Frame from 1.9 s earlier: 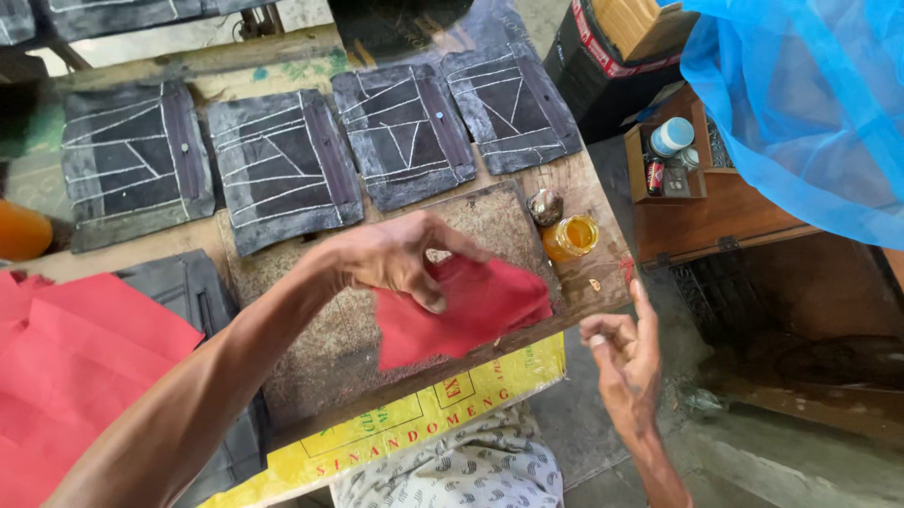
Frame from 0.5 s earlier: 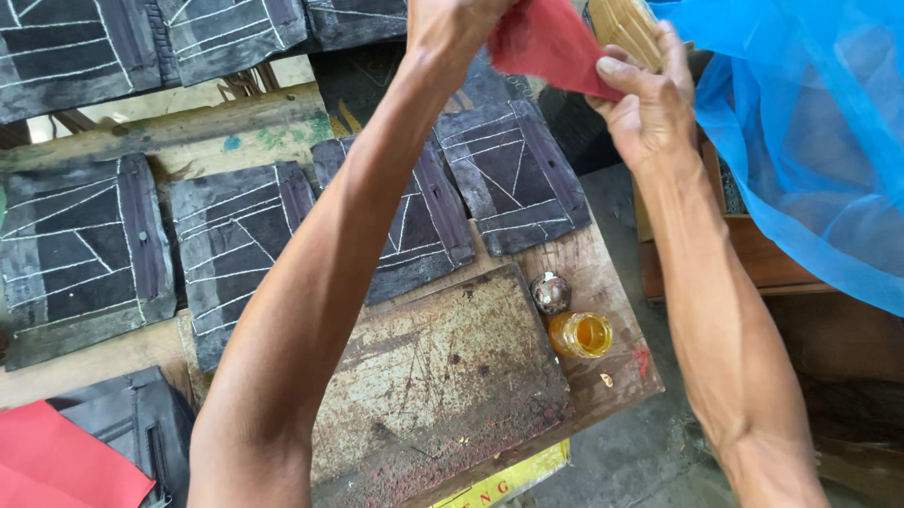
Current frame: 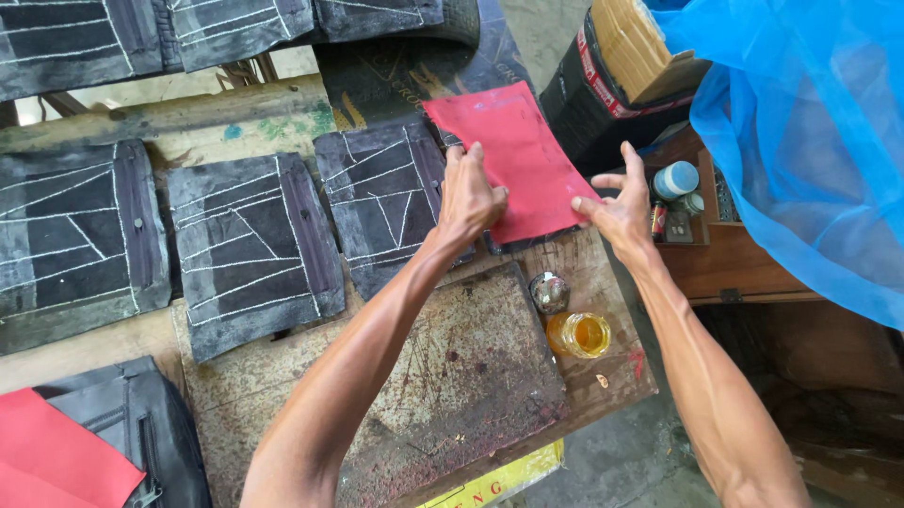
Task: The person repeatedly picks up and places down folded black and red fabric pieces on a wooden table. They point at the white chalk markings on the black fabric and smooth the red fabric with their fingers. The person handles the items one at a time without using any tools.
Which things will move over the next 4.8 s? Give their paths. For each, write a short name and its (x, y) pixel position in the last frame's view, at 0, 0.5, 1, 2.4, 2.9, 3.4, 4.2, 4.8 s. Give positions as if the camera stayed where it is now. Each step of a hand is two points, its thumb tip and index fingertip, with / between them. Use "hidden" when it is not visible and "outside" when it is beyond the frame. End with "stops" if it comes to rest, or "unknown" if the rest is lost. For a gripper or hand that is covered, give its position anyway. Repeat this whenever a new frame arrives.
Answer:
red fabric piece: (511, 159) (515, 173) (519, 191) stops
creased red fabric piece: (54, 457) (54, 457) (54, 457) (93, 428) (379, 380) (401, 396) (457, 376) (457, 386)
left hand: (495, 187)/(473, 148) (491, 207)/(472, 167) (491, 193)/(461, 148) outside (373, 469)/(367, 450) (358, 500)/(381, 453) (409, 442)/(385, 381) (413, 456)/(385, 388)
right hand: (576, 206)/(628, 144) (613, 214)/(662, 155) (509, 230)/(534, 134) (448, 394)/(464, 256) (431, 402)/(468, 320) (427, 489)/(483, 336) (562, 398)/(624, 355) (563, 394)/(620, 354)

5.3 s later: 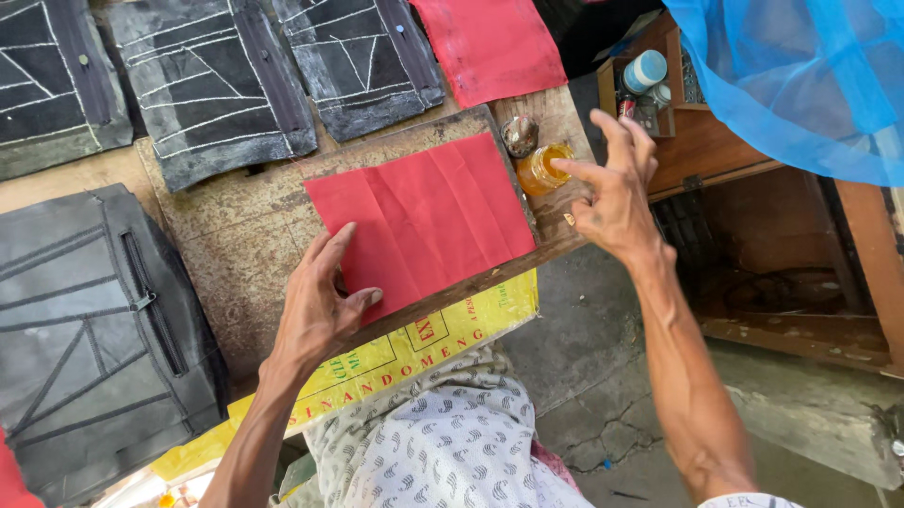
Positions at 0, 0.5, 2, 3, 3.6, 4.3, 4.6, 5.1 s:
creased red fabric piece: (421, 223) (421, 223) (421, 223) (421, 223) (421, 222) (427, 216) (401, 249) (486, 146)
left hand: (376, 294)/(350, 220) (374, 286)/(350, 225) (356, 266)/(337, 207) (350, 246)/(330, 205) (352, 190)/(360, 174) (391, 176)/(401, 182) (380, 236)/(429, 198) (498, 204)/(499, 57)
right hand: (587, 199)/(563, 162) (593, 190)/(567, 163) (434, 346)/(403, 290) (526, 294)/(508, 236) (523, 305)/(496, 245) (421, 348)/(367, 309) (586, 203)/(555, 172) (599, 188)/(572, 160)

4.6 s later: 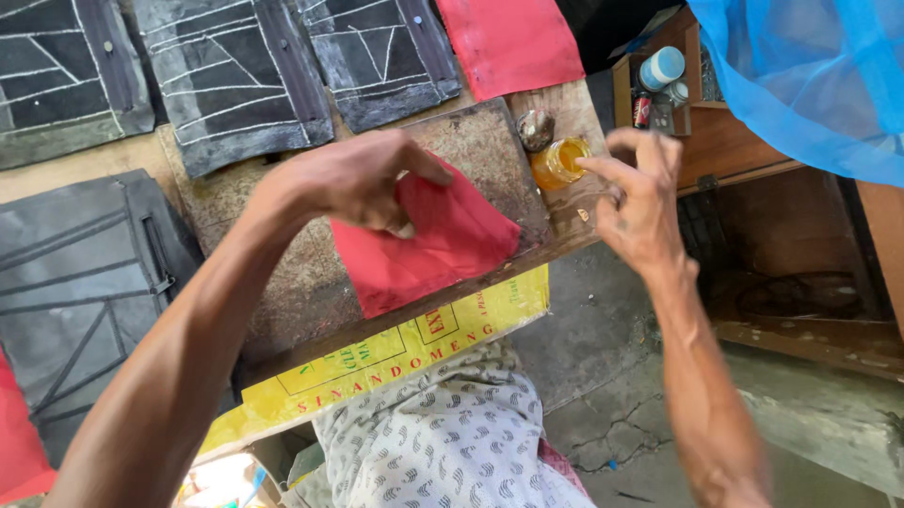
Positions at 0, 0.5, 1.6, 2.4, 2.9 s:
creased red fabric piece: (421, 240) (514, 137) (454, 173) stops
left hand: (399, 226)/(450, 189) (526, 197)/(534, 44) (442, 248)/(425, 164) (425, 236)/(422, 173) (410, 226)/(412, 167)
right hand: (609, 200)/(579, 168) (622, 185)/(596, 156) (530, 313)/(530, 239) (484, 327)/(466, 265) (509, 299)/(510, 225)

